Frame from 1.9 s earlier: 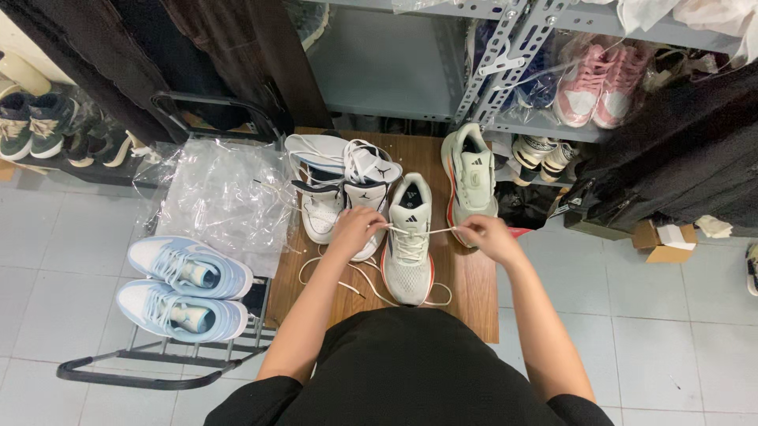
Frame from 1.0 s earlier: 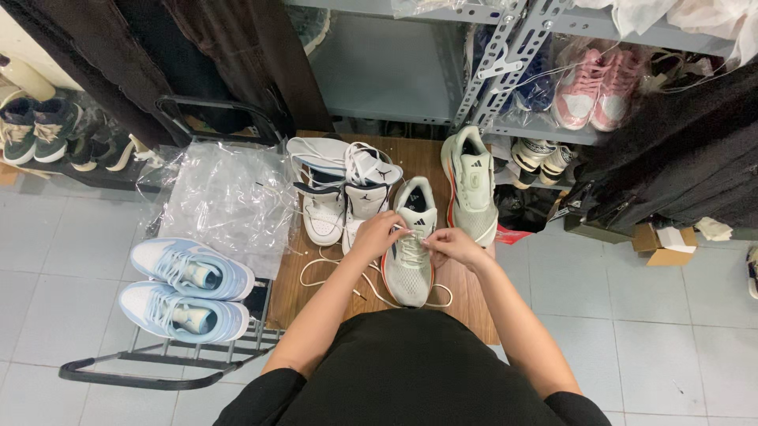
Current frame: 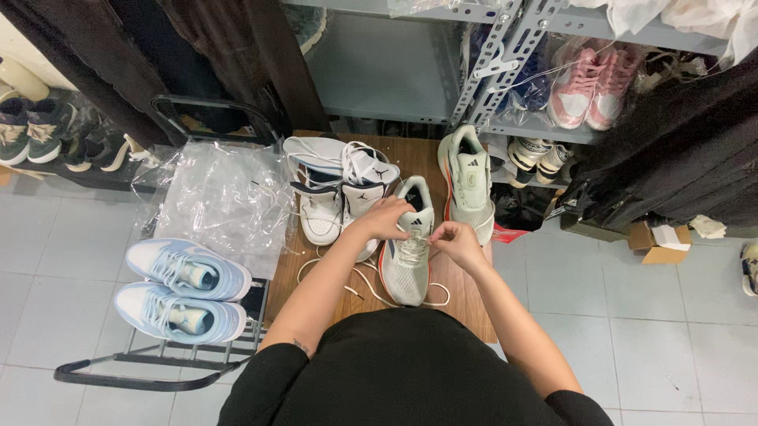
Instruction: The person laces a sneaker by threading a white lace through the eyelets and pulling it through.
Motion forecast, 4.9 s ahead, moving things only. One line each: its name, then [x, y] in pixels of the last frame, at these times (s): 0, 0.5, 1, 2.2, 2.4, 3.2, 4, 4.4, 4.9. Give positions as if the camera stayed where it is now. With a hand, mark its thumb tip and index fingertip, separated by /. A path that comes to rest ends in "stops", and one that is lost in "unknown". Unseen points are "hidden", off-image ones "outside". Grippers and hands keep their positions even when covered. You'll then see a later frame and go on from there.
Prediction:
left hand: [407, 238]/[413, 213] [415, 233]/[414, 217] [418, 222]/[415, 214] [411, 237]/[412, 215] [411, 239]/[412, 218] [415, 236]/[410, 222] [391, 235]/[389, 238] [382, 226]/[383, 229] [390, 231]/[392, 238]

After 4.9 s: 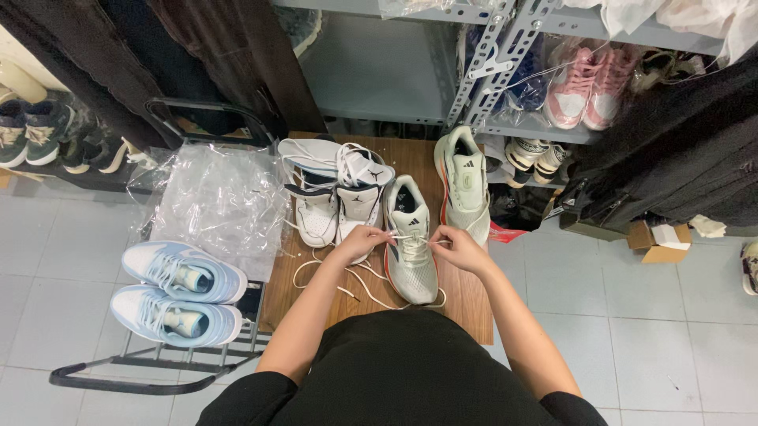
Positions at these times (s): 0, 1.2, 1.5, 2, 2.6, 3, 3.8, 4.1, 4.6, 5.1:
left hand: [387, 234]/[389, 241] [402, 240]/[398, 240] [399, 239]/[397, 237] [401, 240]/[398, 238] [396, 243]/[394, 240] [401, 239]/[398, 237] stops
right hand: [431, 246]/[435, 246] [418, 245]/[420, 241] [417, 244]/[420, 239] [419, 241]/[421, 242] [420, 247]/[424, 244] [418, 242]/[420, 239] [419, 241]/[421, 239] [423, 244]/[425, 238] [431, 239]/[434, 237] [423, 243]/[423, 240]

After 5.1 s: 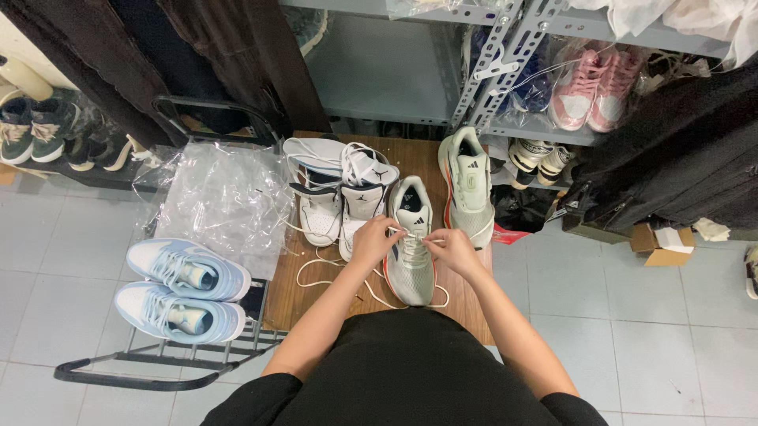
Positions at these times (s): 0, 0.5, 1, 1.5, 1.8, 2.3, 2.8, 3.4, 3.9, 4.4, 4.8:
white shoelace: [412, 241] [413, 240] [412, 238] [423, 238] [424, 239] [438, 227] [470, 229] [439, 236] [421, 246] [417, 243] [436, 238]
left hand: [405, 235]/[399, 232] [403, 236]/[396, 235] [395, 230]/[393, 228] [414, 240]/[421, 230] [415, 241]/[418, 235] [432, 228]/[435, 220] [440, 231]/[441, 242] [402, 247]/[408, 253] [383, 273]/[385, 273] [389, 260]/[388, 252] [429, 234]/[430, 230]
right hand: [426, 243]/[426, 240] [425, 239]/[427, 237] [427, 234]/[427, 231] [433, 234]/[432, 231] [431, 233]/[431, 230] [461, 211]/[465, 219] [533, 202]/[531, 221] [485, 222]/[477, 222] [449, 227]/[447, 226] [443, 226]/[445, 222] [440, 229]/[445, 221]

